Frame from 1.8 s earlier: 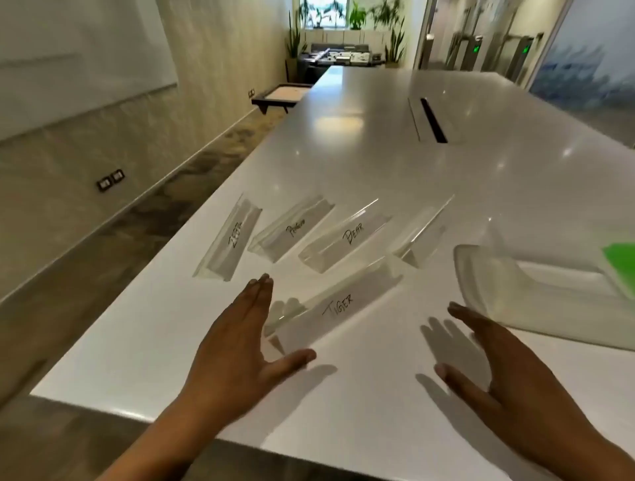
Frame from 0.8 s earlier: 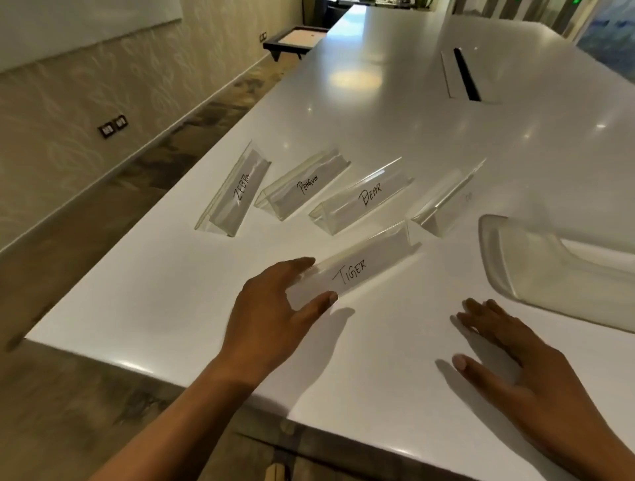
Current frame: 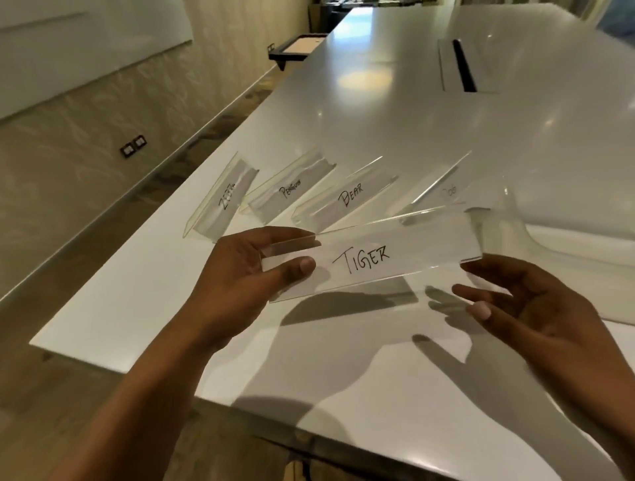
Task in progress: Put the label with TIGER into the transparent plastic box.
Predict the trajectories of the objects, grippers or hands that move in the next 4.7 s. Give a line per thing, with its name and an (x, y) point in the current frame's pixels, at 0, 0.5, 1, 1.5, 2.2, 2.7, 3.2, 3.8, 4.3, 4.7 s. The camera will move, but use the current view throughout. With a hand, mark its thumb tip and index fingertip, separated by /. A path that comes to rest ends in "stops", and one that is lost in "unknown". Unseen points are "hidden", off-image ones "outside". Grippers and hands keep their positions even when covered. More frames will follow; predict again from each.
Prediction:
clear label holder marked TIGER: (370, 254) (419, 246) (471, 234) (484, 236) (521, 250) (554, 252) outside (618, 221) (594, 239) (592, 240)
left hand: (315, 263)/(316, 241) (348, 246)/(356, 211) (399, 253)/(376, 191) (413, 256)/(386, 192) (461, 294)/(427, 211) (501, 300)/(459, 196) (408, 293)/(381, 240) (401, 295)/(377, 253) (401, 295)/(375, 260) (400, 296)/(374, 262)
right hand: (478, 311)/(471, 260) (526, 279)/(502, 228) (613, 281)/(567, 233) (617, 289)/(571, 236) (608, 248)/(593, 183) (557, 301)/(536, 206) outside/(633, 145) (604, 247)/(584, 201) (581, 257)/(561, 217) (574, 258)/(557, 217)

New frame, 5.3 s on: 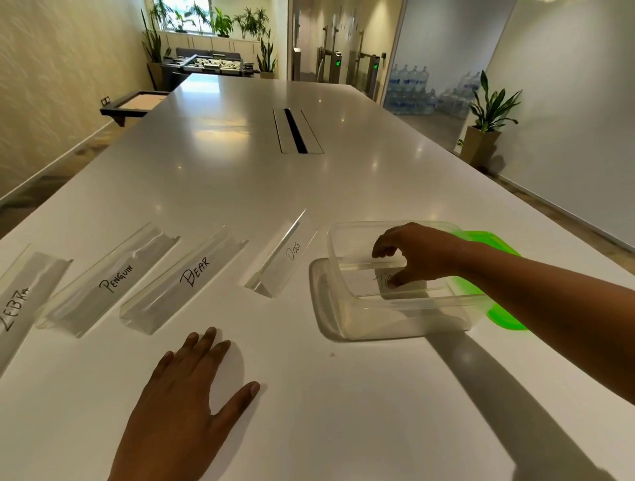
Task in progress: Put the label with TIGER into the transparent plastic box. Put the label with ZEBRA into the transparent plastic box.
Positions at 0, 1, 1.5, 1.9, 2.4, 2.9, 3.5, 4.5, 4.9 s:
clear label holder marked ZEBRA: (19, 303) (19, 303) (19, 303) (15, 312) (10, 324) (5, 338) (159, 355) (297, 373) (303, 364)
left hand: (254, 387)/(230, 339) (249, 402)/(222, 330) (146, 354)/(135, 319) unknown
right hand: (388, 285)/(375, 256) (266, 406)/(272, 342) (268, 413)/(273, 359) unknown

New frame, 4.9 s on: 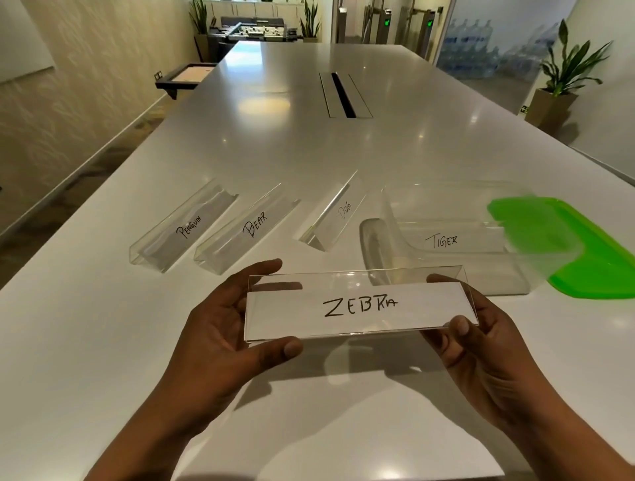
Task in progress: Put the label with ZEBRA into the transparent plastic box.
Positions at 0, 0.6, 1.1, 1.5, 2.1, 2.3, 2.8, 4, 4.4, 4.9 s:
clear label holder marked ZEBRA: (359, 303) (360, 295) (358, 301) (407, 315) (478, 208) (492, 190) (472, 234) (471, 263) (463, 267) (463, 267)
left hand: (304, 360)/(286, 267) (309, 346)/(287, 269) (307, 356)/(291, 278) (354, 376)/(340, 287) (318, 324)/(292, 262) (308, 323)/(286, 273) (306, 322)/(287, 279) stops
right hand: (466, 334)/(429, 281) (465, 319)/(430, 271) (490, 269)/(448, 233) (416, 369)/(385, 270) (478, 261)/(459, 186) (486, 230)/(471, 173) (483, 258)/(463, 225) (464, 269)/(451, 247) (454, 242)/(452, 227) (356, 319)/(355, 294)

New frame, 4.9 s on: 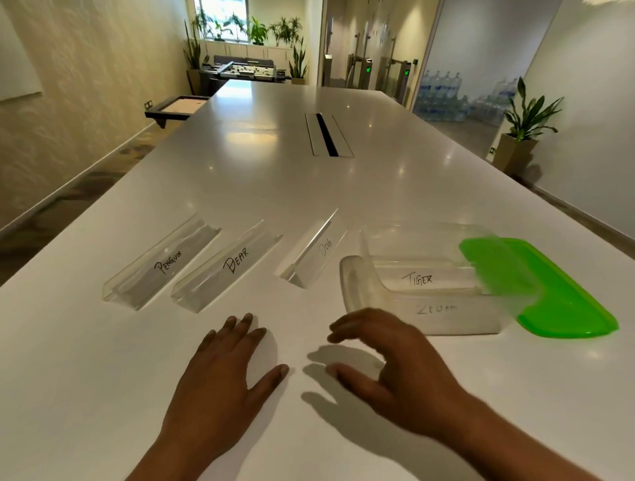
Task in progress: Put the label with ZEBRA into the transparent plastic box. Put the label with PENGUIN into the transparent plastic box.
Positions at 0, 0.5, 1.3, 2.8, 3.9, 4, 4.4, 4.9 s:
clear label holder marked PENGUIN: (163, 261) (163, 261) (163, 261) (114, 313) (301, 343) (312, 343) (329, 324) (338, 320)
left hand: (283, 366)/(264, 318) (280, 363)/(262, 314) (140, 267)/(126, 253) (40, 346)/(49, 328) (223, 350)/(232, 321) (232, 351)/(240, 314) (244, 370)/(226, 274) (271, 378)/(247, 280)
right hand: (331, 365)/(330, 338) (313, 382)/(302, 346) (307, 382)/(295, 339) (309, 396)/(294, 357) (393, 366)/(369, 300) (414, 370)/(385, 306) (433, 354)/(406, 303) (458, 357)/(426, 309)

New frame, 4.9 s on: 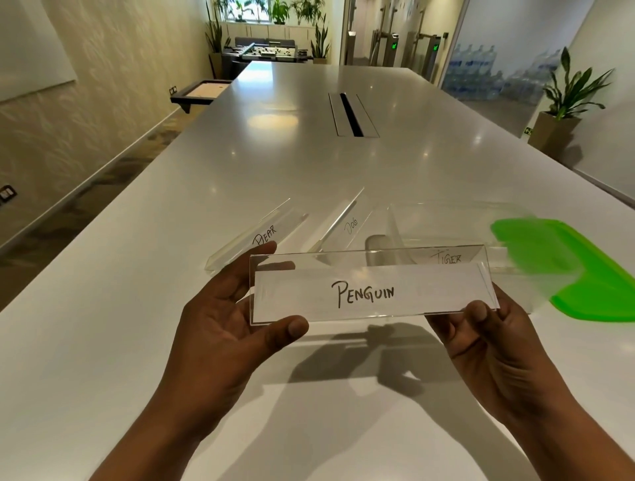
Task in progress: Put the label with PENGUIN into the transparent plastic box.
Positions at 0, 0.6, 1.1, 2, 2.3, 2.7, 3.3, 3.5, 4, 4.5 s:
clear label holder marked PENGUIN: (372, 288) (378, 293) (375, 295) (409, 317) (423, 307) (470, 220) (463, 238) (457, 243) (456, 248) (455, 250)
left hand: (313, 333)/(285, 246) (314, 338)/(289, 254) (316, 339)/(287, 253) (374, 368)/(344, 279) (375, 370)/(339, 255) (323, 327)/(296, 274) (318, 328)/(295, 287) stops
right hand: (497, 322)/(462, 279) (507, 338)/(480, 300) (502, 342)/(478, 299) (432, 361)/(408, 274) (434, 346)/(411, 268) (474, 257)/(467, 202) (469, 264)/(457, 225) (463, 268)/(449, 230) (462, 270)/(444, 236) (455, 256)/(442, 232)

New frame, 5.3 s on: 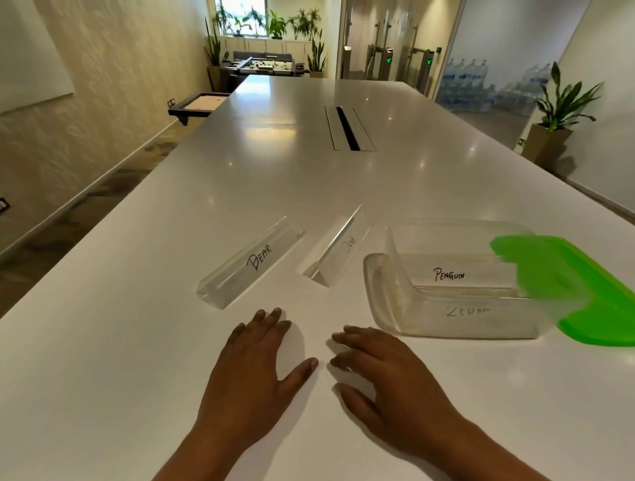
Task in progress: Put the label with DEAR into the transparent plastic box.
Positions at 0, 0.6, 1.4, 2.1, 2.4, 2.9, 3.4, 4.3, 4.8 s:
clear label holder marked DEAR: (252, 261) (252, 261) (249, 258) (235, 257) (210, 283) (271, 331) (326, 343) (358, 324) (361, 319)
left hand: (313, 356)/(288, 310) (314, 349)/(286, 300) (231, 276)/(211, 256) (195, 273)/(191, 264) (150, 307)/(145, 293) (196, 348)/(198, 327) (239, 347)/(247, 322) (274, 328)/(264, 290) (281, 352)/(259, 290)
right hand: (338, 386)/(331, 364) (337, 390)/(329, 361) (332, 394)/(326, 366) (333, 394)/(327, 367) (330, 386)/(325, 359) (341, 379)/(339, 337) (405, 374)/(387, 310) (450, 372)/(429, 346) (459, 363)/(444, 345)

